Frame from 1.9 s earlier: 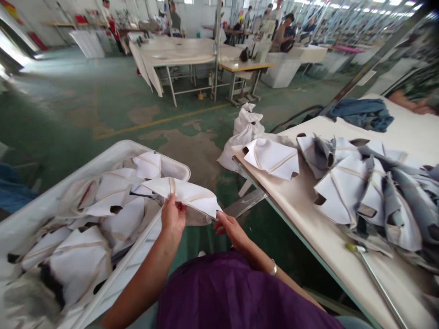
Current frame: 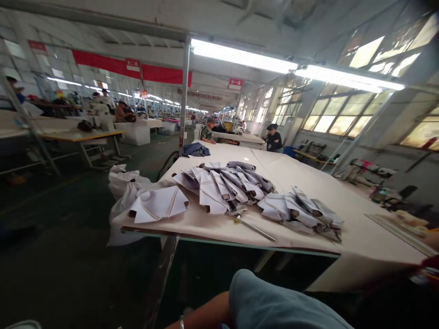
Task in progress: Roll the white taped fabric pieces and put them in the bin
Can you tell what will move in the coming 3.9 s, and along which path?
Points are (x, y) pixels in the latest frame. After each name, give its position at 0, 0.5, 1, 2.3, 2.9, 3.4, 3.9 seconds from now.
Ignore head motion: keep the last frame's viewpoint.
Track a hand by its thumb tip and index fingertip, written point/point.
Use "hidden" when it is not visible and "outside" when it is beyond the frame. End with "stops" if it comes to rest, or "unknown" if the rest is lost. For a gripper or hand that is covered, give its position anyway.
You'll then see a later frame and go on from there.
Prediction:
white taped fabric piece: hidden outside outside (167, 283) (167, 279) (164, 278) (168, 277)

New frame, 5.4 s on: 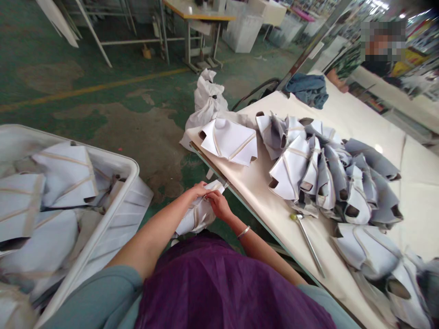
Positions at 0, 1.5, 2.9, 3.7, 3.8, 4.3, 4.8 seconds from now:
left hand: (214, 191)/(208, 186) (205, 198)/(204, 187) (196, 208)/(202, 196) (194, 209)/(196, 198) (197, 208)/(195, 200) (191, 212)/(195, 200) (193, 212)/(198, 206)
right hand: (212, 199)/(205, 197) (206, 208)/(197, 207) (205, 210)/(196, 207) (209, 213)/(198, 211) (210, 211)/(199, 206) (208, 209)/(198, 204) (198, 216)/(190, 213)

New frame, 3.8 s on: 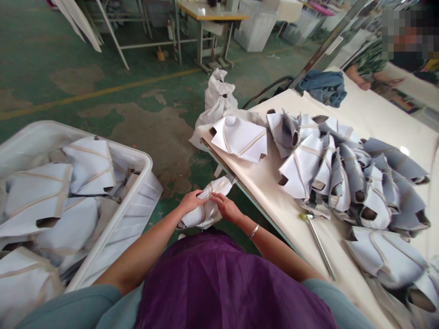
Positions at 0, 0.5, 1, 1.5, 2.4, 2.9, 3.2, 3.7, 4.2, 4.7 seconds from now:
left hand: (205, 200)/(204, 193) (200, 204)/(203, 193) (201, 203)/(206, 199) (200, 203)/(205, 196) (187, 215)/(188, 201) (202, 203)/(196, 192) (205, 201)/(202, 195) (209, 199)/(203, 193) (206, 199)/(202, 193) (198, 201)/(198, 195)
right hand: (218, 203)/(208, 198) (216, 202)/(207, 197) (206, 207)/(199, 205) (206, 209)/(196, 207) (208, 212)/(197, 209) (201, 182)/(199, 176) (202, 184)/(201, 183) (206, 182)/(205, 184) (207, 182)/(203, 180) (206, 190)/(202, 187)

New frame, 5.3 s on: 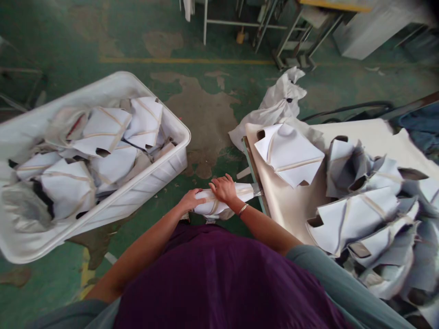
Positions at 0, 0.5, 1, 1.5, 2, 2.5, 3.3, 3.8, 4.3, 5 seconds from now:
white taped fabric piece: (218, 201) (218, 199) (218, 199) (220, 200) (220, 200) (218, 202) (218, 198) (224, 202) (224, 200) (204, 206)
right hand: (211, 183)/(213, 182) (206, 183)/(210, 180) (234, 174)/(235, 172) (218, 176)/(217, 170) (218, 175)/(218, 168) (224, 175)/(221, 176) (224, 178)/(226, 168) (220, 181)/(221, 173) (203, 191)/(204, 180) (211, 196)/(212, 188)

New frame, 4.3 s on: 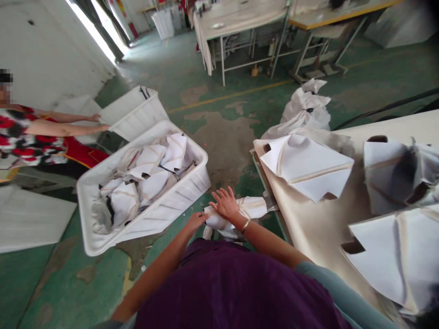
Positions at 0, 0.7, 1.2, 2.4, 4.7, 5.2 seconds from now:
white taped fabric piece: (232, 215) (226, 220) (226, 224) (218, 222) (91, 195) (91, 195)
left hand: (212, 216)/(211, 220) (193, 218)/(190, 222) (218, 215)/(217, 213) (221, 217)/(224, 208) (145, 199)/(147, 198) unknown
right hand: (211, 204)/(212, 195) (220, 211)/(222, 204) (221, 212)/(223, 207) (224, 210)/(229, 204) (200, 218)/(209, 218) unknown

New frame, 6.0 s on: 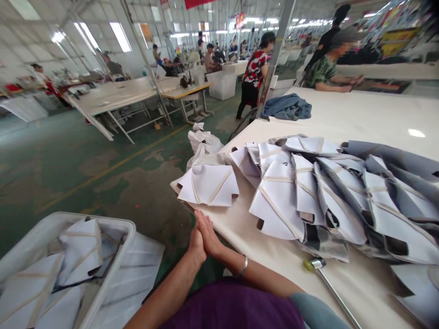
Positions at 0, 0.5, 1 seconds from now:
white taped fabric piece: (208, 185) (208, 185) (191, 183)
left hand: (195, 215)/(200, 210) (185, 194)/(182, 192) (159, 189)/(162, 193)
right hand: (197, 227)/(195, 214) (228, 201)/(228, 199) (213, 178)/(214, 185)

